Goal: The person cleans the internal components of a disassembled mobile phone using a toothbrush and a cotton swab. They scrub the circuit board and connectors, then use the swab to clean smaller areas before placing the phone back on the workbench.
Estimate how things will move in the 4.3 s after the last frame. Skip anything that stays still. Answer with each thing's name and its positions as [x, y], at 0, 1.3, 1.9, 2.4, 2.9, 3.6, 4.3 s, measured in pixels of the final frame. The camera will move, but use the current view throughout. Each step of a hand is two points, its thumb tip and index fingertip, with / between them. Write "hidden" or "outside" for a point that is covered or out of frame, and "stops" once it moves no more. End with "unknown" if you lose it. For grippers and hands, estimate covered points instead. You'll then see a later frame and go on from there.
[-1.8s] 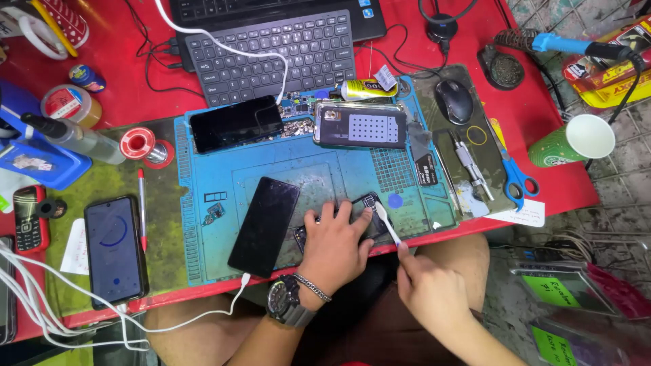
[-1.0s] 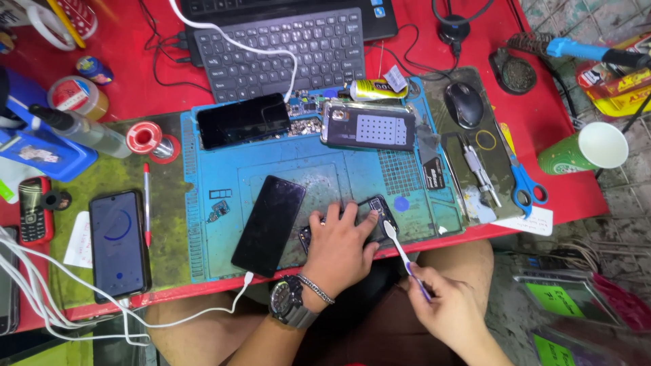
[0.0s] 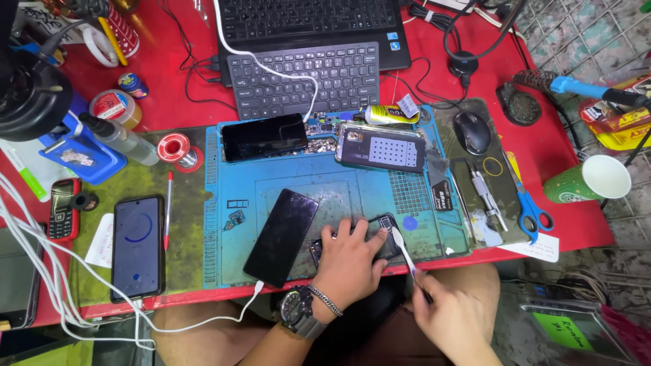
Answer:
white and purple toothbrush: [413, 270] [412, 270] [413, 269] [411, 273] [404, 275] [430, 284] [396, 279]
black phone mid-frame: [356, 240] [355, 241] [355, 240] [355, 240] [357, 243] [379, 267] [359, 306]
left hand: [384, 262]/[384, 231] [384, 263]/[382, 230] [384, 262]/[382, 230] [385, 262]/[382, 230] [383, 264]/[379, 229] [386, 277]/[392, 250] [344, 275]/[373, 286]
right hand: [417, 292]/[415, 275] [419, 292]/[414, 275] [418, 289]/[413, 272] [416, 293]/[412, 286] [408, 288]/[404, 276] [429, 305]/[428, 282] [404, 301]/[390, 272]

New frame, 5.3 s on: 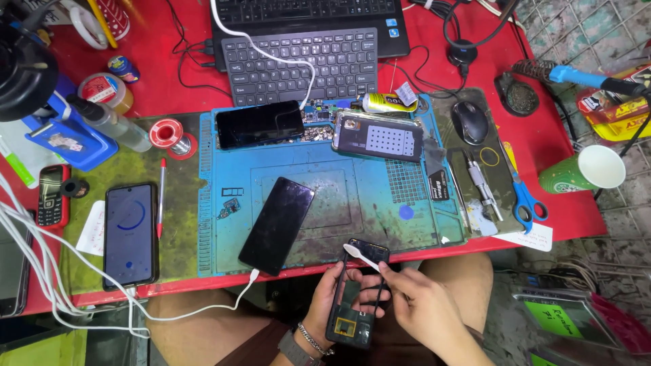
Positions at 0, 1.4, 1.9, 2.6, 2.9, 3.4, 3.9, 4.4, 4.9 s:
white and purple toothbrush: [387, 272] [401, 275] [381, 262] [409, 265] [405, 263] [412, 269] [431, 275] [424, 290] [433, 290]
left hand: [342, 262]/[362, 280] [342, 261]/[362, 280] [340, 261]/[362, 278] [341, 262]/[362, 280] [342, 262]/[363, 280] [343, 261]/[362, 281] [341, 262]/[361, 280] [341, 263]/[362, 279] [335, 246]/[371, 263]
right hand: [399, 291]/[380, 265] [421, 294]/[397, 271] [396, 282]/[376, 254] [423, 282]/[404, 262] [420, 283]/[401, 257] [431, 288]/[409, 262] [450, 294]/[429, 272] [432, 298]/[420, 281] [434, 300]/[427, 281]

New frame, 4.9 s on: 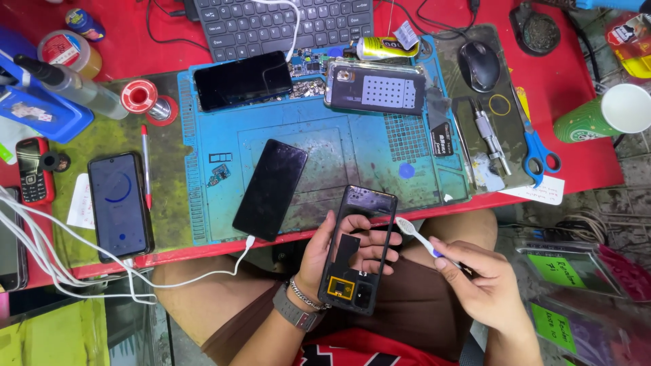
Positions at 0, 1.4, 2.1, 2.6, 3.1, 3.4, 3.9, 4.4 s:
white and purple toothbrush: [435, 252] [419, 249] [403, 238] [397, 244] [402, 234] [382, 235] [403, 224] [418, 228]
black phone mid-frame: [358, 249] [339, 178] [346, 188] [355, 201] [344, 185] [343, 185] [347, 183] [352, 185]
left hand: [332, 211]/[370, 227] [321, 177]/[321, 174] [349, 211]/[351, 199] [347, 215]/[348, 207] [345, 206]/[339, 201] stops
right hand: [436, 262]/[429, 243] [424, 259]/[419, 233] [405, 244]/[394, 227] [397, 253]/[392, 238] [400, 247]/[402, 221] [384, 246]/[380, 227] [414, 235]/[396, 218] [432, 238]/[411, 222]

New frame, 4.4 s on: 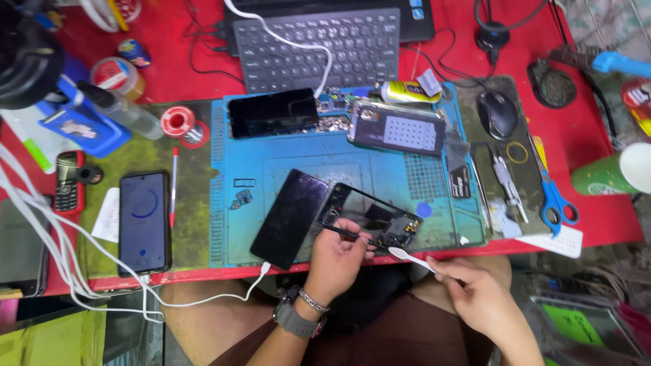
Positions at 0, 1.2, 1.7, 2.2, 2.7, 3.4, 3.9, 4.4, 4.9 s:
white and purple toothbrush: [432, 267] [411, 254] [451, 273] [440, 266] [435, 263] [437, 265] [409, 258] stops
right hand: [447, 279]/[425, 261] [429, 268]/[406, 247] [453, 280]/[446, 260] [445, 276]/[436, 258] [442, 270]/[432, 254] [441, 272]/[432, 252] [427, 274]/[405, 254] stops

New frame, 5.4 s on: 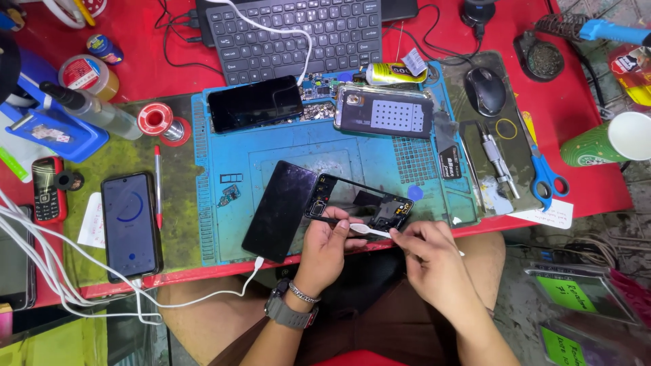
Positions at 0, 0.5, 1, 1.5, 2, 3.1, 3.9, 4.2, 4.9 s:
white and purple toothbrush: [397, 237] [398, 238] [397, 236] [396, 237] [384, 235] [427, 225] [410, 209] [401, 207] [450, 224]
left hand: [346, 219]/[349, 222] [350, 226]/[351, 219] [351, 229]/[355, 217] [353, 229]/[356, 216] [362, 234]/[357, 217] [362, 234]/[354, 217] [363, 233]/[352, 214] [363, 231]/[351, 212] [357, 229]/[350, 215]
right hand: [411, 248]/[390, 234] [412, 250]/[391, 234] [416, 249]/[389, 231] [412, 245]/[386, 232] [399, 243]/[377, 228] [434, 236]/[427, 219] [422, 216]/[410, 215] [414, 217]/[401, 214] [456, 235]/[452, 221]

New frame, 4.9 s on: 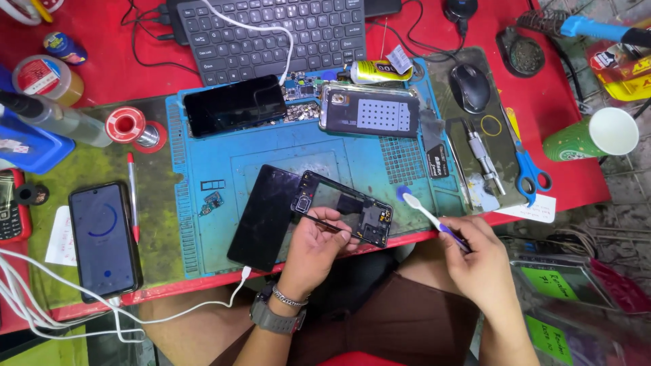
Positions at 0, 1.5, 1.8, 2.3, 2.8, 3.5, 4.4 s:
white and purple toothbrush: [438, 225] [411, 264] [415, 254] [439, 205] [426, 190] [417, 198] [418, 201]
black phone mid-frame: [342, 208] [349, 210] [346, 211] [347, 210] [350, 226] [358, 237] [371, 250]
left hand: [346, 233]/[338, 219] [350, 240]/[343, 227] [350, 238]/[343, 227] [348, 237]/[339, 221] [351, 258]/[340, 242] [341, 254]/[346, 250] [348, 257]/[358, 251]
right hand: [445, 235]/[441, 221] [409, 270]/[411, 273] [415, 258]/[415, 255] [444, 217]/[440, 203] [428, 204]/[434, 186] [423, 213]/[429, 193] [422, 235]/[430, 218]

